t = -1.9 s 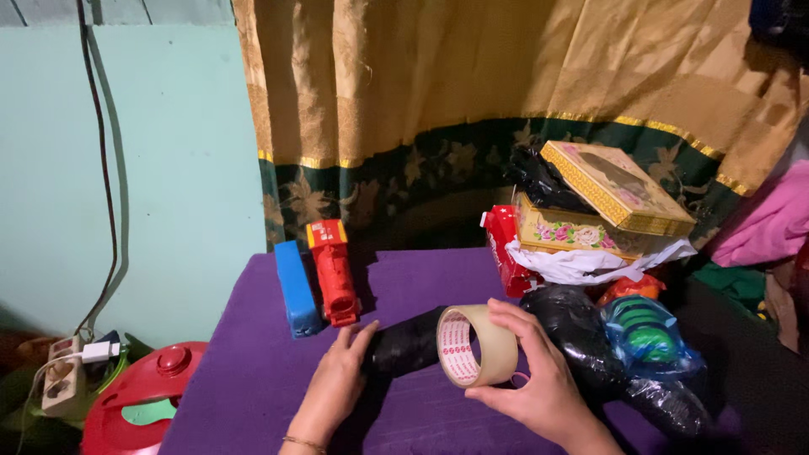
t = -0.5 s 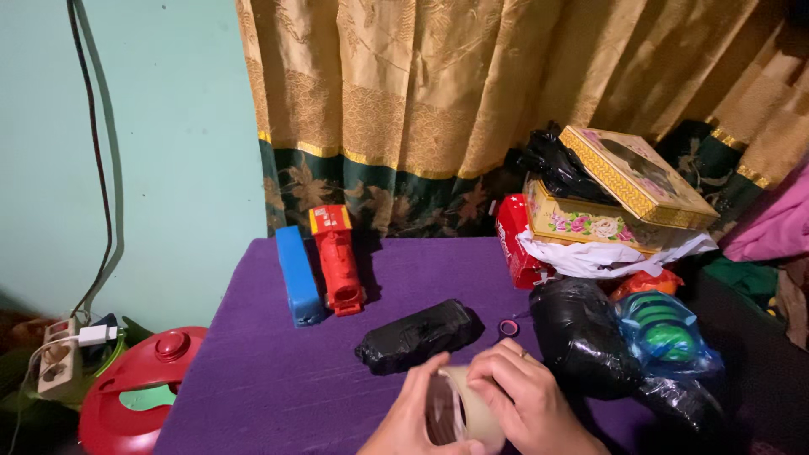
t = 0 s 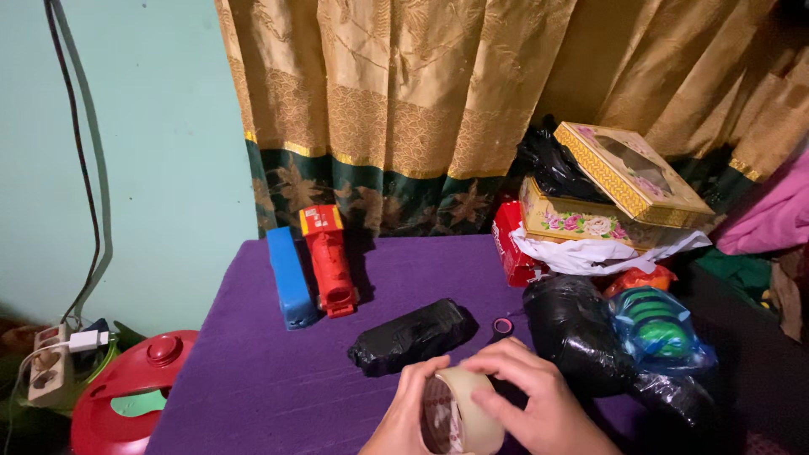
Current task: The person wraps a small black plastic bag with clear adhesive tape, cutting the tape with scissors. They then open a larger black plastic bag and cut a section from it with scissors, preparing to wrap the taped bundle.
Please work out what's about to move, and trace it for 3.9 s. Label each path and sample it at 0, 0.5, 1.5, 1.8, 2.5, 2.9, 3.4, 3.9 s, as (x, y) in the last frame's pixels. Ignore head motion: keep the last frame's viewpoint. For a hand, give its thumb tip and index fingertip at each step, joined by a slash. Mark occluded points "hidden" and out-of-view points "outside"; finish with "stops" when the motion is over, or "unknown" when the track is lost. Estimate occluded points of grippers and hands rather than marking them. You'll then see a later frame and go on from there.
roll of clear adhesive tape: (461, 412) (457, 412) (459, 425) (455, 417) (442, 400) (438, 398) (433, 394) (439, 378)
small oblong black plastic bundle: (410, 336) (410, 336) (416, 336) (415, 342) (398, 353) (394, 353) (393, 350) (394, 341)
left hand: (465, 453)/(443, 357) (472, 451)/(437, 357) (404, 367)/(387, 316) (387, 374)/(391, 329) (382, 385)/(392, 339) (384, 388)/(394, 342) (385, 382)/(396, 336) (380, 381)/(400, 335)
right hand: (479, 392)/(473, 370) (474, 389)/(480, 381) (472, 384)/(473, 379) (463, 374)/(462, 370) (418, 346)/(423, 340) (415, 344)/(419, 340) (412, 344)/(418, 331) (412, 339)/(430, 311)

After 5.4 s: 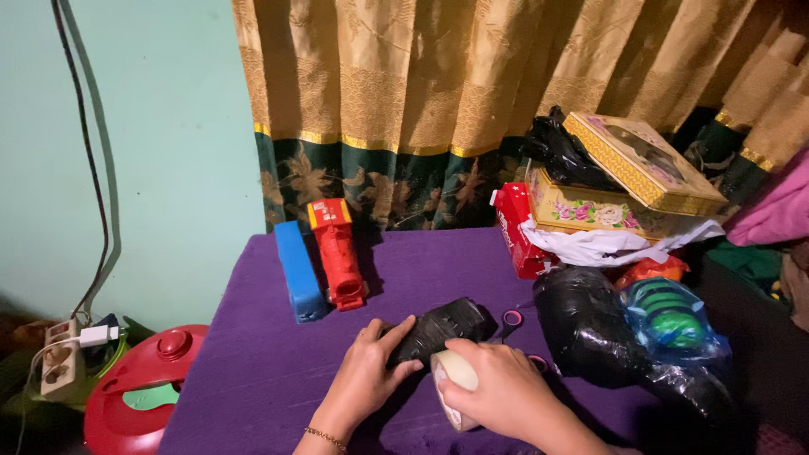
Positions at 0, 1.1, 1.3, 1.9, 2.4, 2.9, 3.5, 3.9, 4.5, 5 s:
roll of clear adhesive tape: (455, 385) (461, 381) (460, 380) (450, 363) (446, 365) (439, 362) (435, 366) (428, 378) (418, 368) (420, 376)
small oblong black plastic bundle: (434, 332) (445, 329) (445, 330) (432, 310) (427, 309) (428, 306) (424, 309) (430, 321) (429, 301) (431, 308)
left hand: (418, 368)/(409, 315) (423, 343)/(408, 320) (423, 338)/(406, 316) (410, 318)/(393, 299) (401, 314)/(391, 302) (390, 302)/(395, 304) (404, 323)/(393, 297) (407, 351)/(388, 290) (430, 357)/(420, 323) (432, 360)/(422, 332)
right hand: (441, 382)/(448, 357) (458, 387)/(457, 340) (455, 389)/(454, 336) (440, 376)/(441, 320) (439, 389)/(436, 314) (429, 387)/(432, 300) (453, 343)/(475, 277) (454, 351)/(469, 284) (451, 322)/(468, 282) (454, 319)/(462, 291)

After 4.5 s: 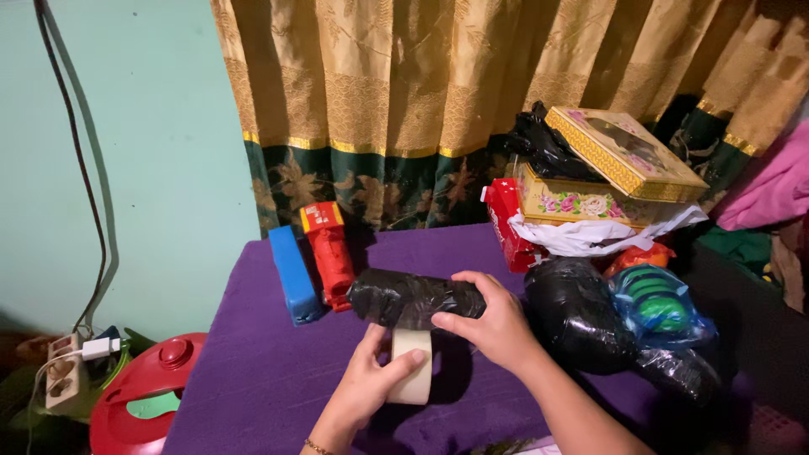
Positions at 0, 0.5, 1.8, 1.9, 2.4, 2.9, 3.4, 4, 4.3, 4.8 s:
roll of clear adhesive tape: (410, 367) (412, 375) (407, 370) (407, 368) (402, 374) (400, 383) (406, 401) (404, 401) (408, 403) (419, 411)
small oblong black plastic bundle: (417, 300) (420, 307) (408, 319) (408, 319) (408, 319) (407, 323) (413, 337) (395, 327) (399, 324) (412, 327)
scissors with pink and black handles: hidden hidden hidden hidden (500, 337) (502, 368) (487, 374) (453, 342) (456, 341) (468, 361)
left hand: (420, 355)/(410, 323) (423, 358)/(413, 331) (403, 340)/(384, 317) (403, 340)/(381, 315) (393, 349)/(387, 320) (395, 358)/(391, 326) (408, 390)/(397, 342) (408, 406)/(391, 341) (409, 413)/(398, 343) (419, 421)/(410, 351)
right hand: (439, 320)/(455, 280) (443, 317)/(451, 289) (473, 312)/(480, 293) (491, 339)/(493, 312) (510, 367)/(495, 329) (527, 382)/(509, 359) (500, 402)/(480, 380) (464, 381)/(449, 341) (469, 382)/(452, 335) (501, 398)/(475, 369)

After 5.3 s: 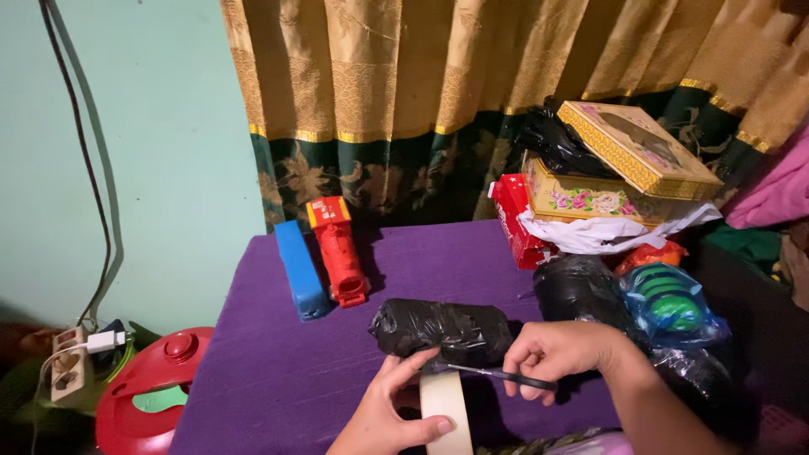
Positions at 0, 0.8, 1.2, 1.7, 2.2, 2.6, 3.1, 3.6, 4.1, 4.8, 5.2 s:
roll of clear adhesive tape: (444, 412) (444, 412) (445, 408) (443, 403) (447, 407) (450, 408) (441, 398) (388, 353) (360, 330) (361, 332) (355, 321)
small oblong black plastic bundle: (440, 331) (442, 332) (442, 330) (441, 327) (441, 325) (440, 319) (437, 311) (438, 310) (428, 304) (441, 320) (441, 321)
scissors with pink and black handles: (496, 374) (488, 376) (483, 375) (479, 370) (471, 374) (475, 373) (489, 306) (503, 325) (523, 311) stops
left hand: (446, 426)/(437, 354) (446, 424)/(439, 353) (449, 420)/(442, 350) (447, 413)/(441, 344) (451, 415)/(443, 346) (452, 406)/(437, 334) (436, 380)/(415, 327) (398, 366)/(349, 292) (377, 348)/(343, 307) (379, 353)/(349, 309) (373, 357)/(360, 310)
right hand: (527, 389)/(517, 395) (517, 399)/(509, 396) (508, 396)/(505, 395) (499, 387)/(501, 392) (489, 383)/(487, 390) (498, 397)/(492, 390) (493, 333)/(496, 304) (500, 305)/(508, 292) (444, 329)/(415, 300) (451, 315)/(441, 289) (440, 338)/(449, 293)

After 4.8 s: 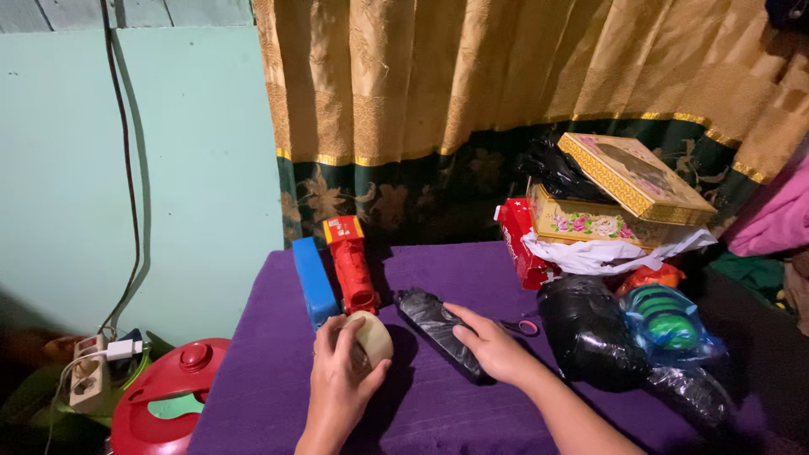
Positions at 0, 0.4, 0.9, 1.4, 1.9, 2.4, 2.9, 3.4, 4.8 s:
roll of clear adhesive tape: (368, 344) (362, 334) (363, 329) (363, 320) stops
small oblong black plastic bundle: (445, 334) (445, 335) (462, 321) (466, 325) (479, 322) (579, 295) (622, 289) (618, 288) (613, 282)
left hand: (385, 363)/(359, 319) (379, 368)/(370, 321) (398, 369)/(394, 314) (451, 365)/(434, 326) (481, 344)/(453, 312) (569, 316)/(547, 279) (624, 294)/(599, 274) (620, 305)/(596, 281) (631, 306)/(592, 279)
right hand: (455, 330)/(446, 306) (444, 352)/(453, 309) (474, 312)/(458, 323) (474, 317)/(460, 324) (484, 324)/(487, 317) (593, 302)/(586, 288) (644, 285)/(629, 276) (639, 291)/(635, 280) (633, 294)/(631, 274)

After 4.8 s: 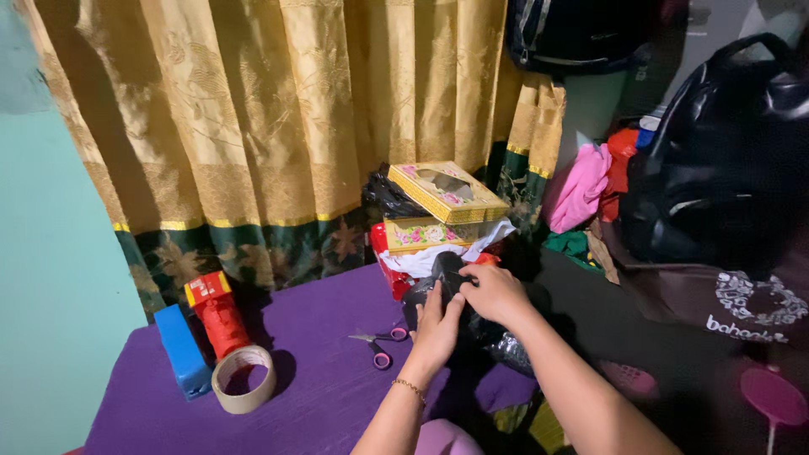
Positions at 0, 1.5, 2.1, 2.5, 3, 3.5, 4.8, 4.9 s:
small oblong black plastic bundle: (451, 281) (461, 303) stops
yellow floral box lid with window: (447, 191) (440, 172) (445, 170) (448, 190) (439, 194) stops
loose black plastic bag: (388, 193) (403, 188) (398, 184) (336, 183) (319, 255) (312, 349) (319, 337) (320, 347)
left hand: (460, 298)/(437, 282) (395, 202)/(404, 185) (375, 178)/(367, 179) (299, 187)/(300, 194) (281, 266)/(293, 255) (273, 350)/(287, 354) (273, 400)/(270, 390) (251, 408)/(250, 399)
right hand: (464, 286)/(463, 271) (461, 200)/(467, 174) (463, 199)/(468, 172) (442, 221)/(443, 194) (389, 229)/(396, 197) (325, 331)/(310, 305) (390, 301)/(380, 300) (394, 303)/(382, 302)

